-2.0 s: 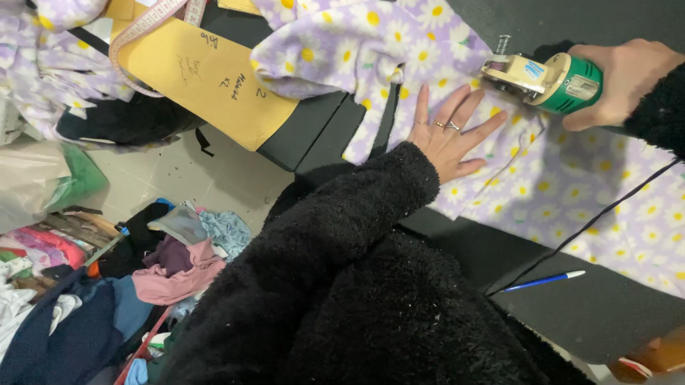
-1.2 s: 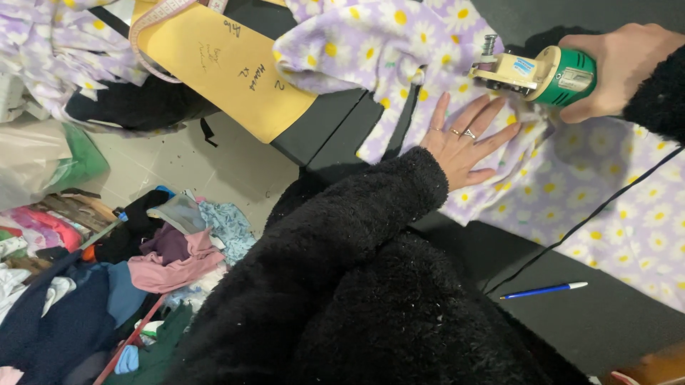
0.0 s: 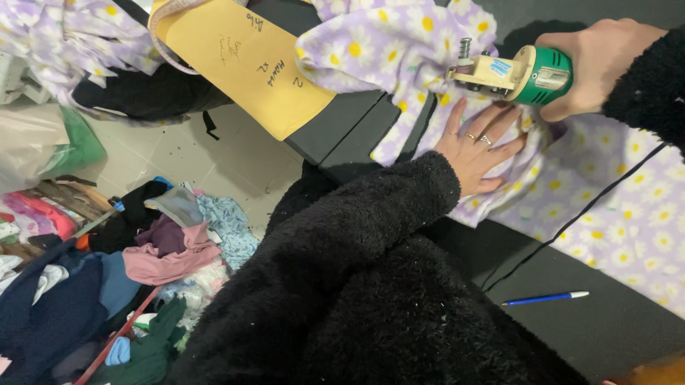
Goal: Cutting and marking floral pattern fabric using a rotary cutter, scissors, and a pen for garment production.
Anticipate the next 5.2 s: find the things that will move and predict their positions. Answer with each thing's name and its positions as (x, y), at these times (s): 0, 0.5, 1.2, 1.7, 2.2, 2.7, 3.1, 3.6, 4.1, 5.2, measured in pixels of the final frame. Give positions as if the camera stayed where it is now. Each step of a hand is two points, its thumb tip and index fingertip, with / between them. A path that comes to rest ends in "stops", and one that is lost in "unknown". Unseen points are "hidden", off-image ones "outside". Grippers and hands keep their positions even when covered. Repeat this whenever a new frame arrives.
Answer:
green and cream electric rotary cutter: (524, 75) (508, 69) (513, 78) (547, 130) (552, 135) (534, 149) (538, 146) (539, 154) (538, 159) (535, 191)
small sleeve-shaped lilac daisy fabric piece: (487, 166) (486, 163) (472, 164) (472, 164) (472, 164) (472, 164) (466, 164) (466, 163) (465, 164) (470, 154)
large lilac daisy fabric with trailing strips: (610, 209) (610, 209) (612, 216) (599, 201) (651, 162) (648, 162) (645, 164) (635, 154) (639, 159) (633, 189)
left hand: (501, 183)/(522, 136) (501, 182)/(521, 138) (415, 100)/(422, 71) (416, 56)/(421, 13) (469, 102)/(478, 55) (452, 77)/(449, 74) (429, 91)/(440, 76) (465, 116)/(458, 106) (466, 120)/(461, 111) (453, 87)/(445, 76)
right hand: (549, 122)/(546, 58) (536, 122)/(531, 52) (542, 125)/(539, 64) (550, 174)/(556, 118) (532, 177)/(543, 127) (527, 190)/(533, 139) (520, 186)/(538, 134) (528, 195)/(546, 147) (527, 201)/(552, 152) (505, 213)/(531, 181)

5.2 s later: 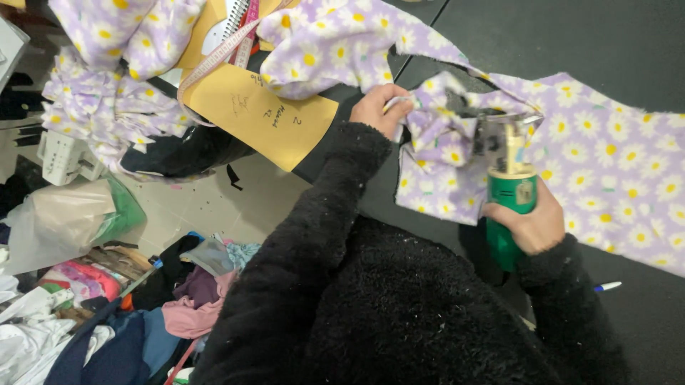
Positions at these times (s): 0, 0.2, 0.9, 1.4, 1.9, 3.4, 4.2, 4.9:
green and cream electric rotary cutter: (511, 184) (533, 188) (595, 232) (597, 260) (488, 327) (421, 269) (428, 260) (433, 253)
small sleeve-shaped lilac daisy fabric piece: (442, 160) (448, 160) (478, 151) (451, 143) (507, 220) stops
large lilac daisy fabric with trailing strips: (605, 166) (610, 165) (632, 157) (598, 142) (567, 188) (451, 171) stops
left hand: (411, 104)/(404, 97) (404, 91)/(397, 85) (454, 156)/(436, 92) (428, 196)/(445, 181) (392, 184)/(399, 145) (411, 198)/(421, 197) (411, 204)/(415, 203) (407, 198)/(410, 200)
right hand: (486, 209)/(507, 176) (503, 211)/(525, 180) (553, 240)/(578, 220) (552, 258)/(584, 246) (460, 325)/(476, 307) (397, 270)/(417, 264) (405, 258)/(421, 253) (409, 252)/(425, 245)

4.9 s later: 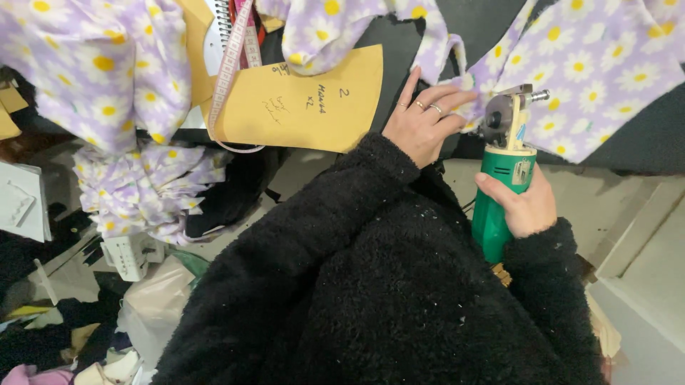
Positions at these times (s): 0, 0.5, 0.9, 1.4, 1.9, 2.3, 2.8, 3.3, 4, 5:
green and cream electric rotary cutter: (507, 167) (509, 164) (511, 160) (501, 169) (470, 203) (676, 178) outside outside outside hidden
small sleeve-shaped lilac daisy fabric piece: (583, 77) (583, 77) (583, 77) (583, 77) (492, 94) (445, 74) (371, 79) (337, 87) (354, 103) (383, 59)
large lilac daisy fabric with trailing strips: (490, 66) (495, 67) (498, 69) outside outside outside outside outside outside (347, 15)
left hand: (450, 124)/(454, 124) (439, 121)/(449, 120) (422, 114)/(434, 117) (375, 33)/(387, 16) (449, 85)/(435, 69) (401, 82)/(374, 64) (313, 101)/(298, 91) (330, 130)/(317, 133) (287, 116)/(276, 114) (198, 58)/(171, 31)
right hand: (482, 180)/(498, 163) (484, 175)/(499, 161) (485, 170)/(501, 159) (478, 196)/(503, 161) (466, 234)/(474, 186) (626, 209)/outside outside (434, 83)/(427, 65) (422, 140)/(434, 136) (430, 68)/(447, 45)

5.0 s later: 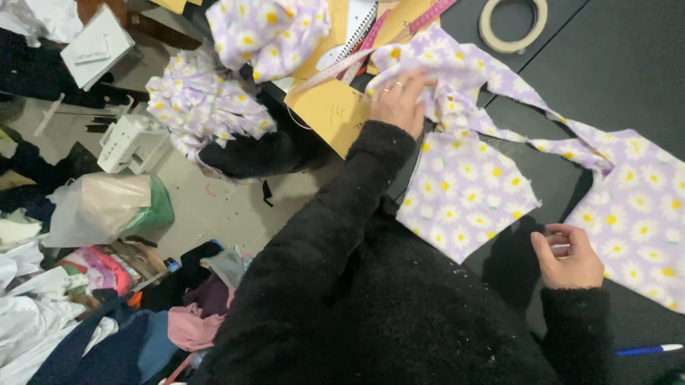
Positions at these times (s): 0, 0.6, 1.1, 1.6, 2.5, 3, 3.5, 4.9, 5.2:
red-handled scissors: hidden hidden hidden hidden hidden (492, 62) (511, 59) (527, 208) (517, 209)
small sleeve-shaped lilac daisy fabric piece: (464, 194) (464, 194) (464, 194) (464, 194) (464, 194) (464, 194) (464, 194) (518, 209) (517, 209)
large lilac daisy fabric with trailing strips: (637, 214) (674, 208) hidden hidden outside stops
pink and white measuring tape: (345, 66) (345, 66) (345, 66) (432, 36) (449, 36) (464, 40) (477, 36) (444, 55) (444, 55)
left hand: (419, 104)/(432, 82) (608, 246)/(668, 236) (452, 142)/(457, 136) (427, 74)/(436, 42) (471, 78)/(451, 30) (503, 58)/(496, 45) (526, 55)/(523, 43) (493, 177)/(488, 164) (497, 171)/(486, 162)
right hand: (535, 236)/(551, 231) (630, 233)/outside unknown

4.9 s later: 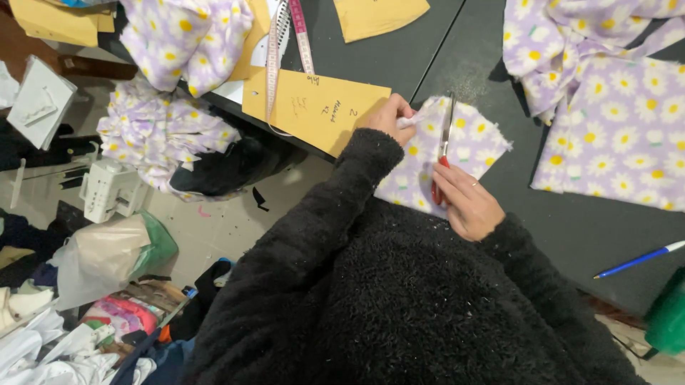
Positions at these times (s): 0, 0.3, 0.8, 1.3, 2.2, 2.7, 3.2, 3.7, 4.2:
red-handled scissors: (443, 152) (438, 155) (442, 151) (442, 155) (445, 154) (481, 142) (460, 128) (456, 130) (516, 196)
small sleeve-shaped lilac daisy fabric piece: (444, 153) (442, 153) (434, 149) (435, 150) (426, 151) (424, 165) (416, 165) (416, 167) (432, 131)
left hand: (413, 128)/(404, 116) (414, 121)/(401, 115) (407, 121)/(397, 113) (406, 119)/(396, 109) (397, 117)/(388, 98) (416, 130)/(403, 87) (419, 132)/(400, 75) (420, 135)/(398, 71) (397, 110)/(406, 81)
right hand: (455, 198)/(437, 173) (436, 192)/(425, 164) (423, 184)/(450, 158) (434, 190)/(448, 157) (446, 189)/(456, 157) (481, 184)/(488, 139) (468, 180)/(467, 126) (462, 181)/(465, 129) (511, 232)/(533, 195)

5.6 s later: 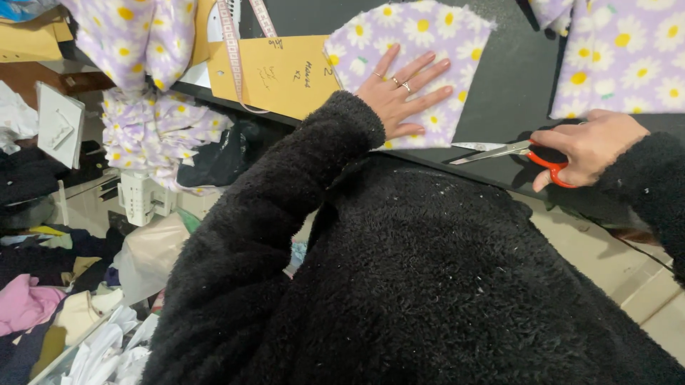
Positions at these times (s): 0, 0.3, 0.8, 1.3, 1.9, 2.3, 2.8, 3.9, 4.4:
red-handled scissors: (522, 148) (512, 139) (505, 133) (497, 124) (518, 127) (516, 134) (488, 135) (467, 140) (454, 140)
left hand: (423, 137)/(452, 89) (426, 137)/(455, 86) (423, 131)/(455, 85) (422, 128)/(456, 84) (421, 132)/(457, 84) (420, 131)/(456, 83) (420, 130)/(455, 83) (418, 126)/(456, 84) (415, 126)/(456, 83)
right hand: (539, 184)/(535, 139) (531, 173)/(527, 126) (543, 155)/(525, 118) (519, 147)/(511, 106) (558, 149)/(539, 110) (552, 172)/(533, 121) (519, 159)/(506, 119) (498, 152)/(485, 127) (482, 157)/(470, 129)

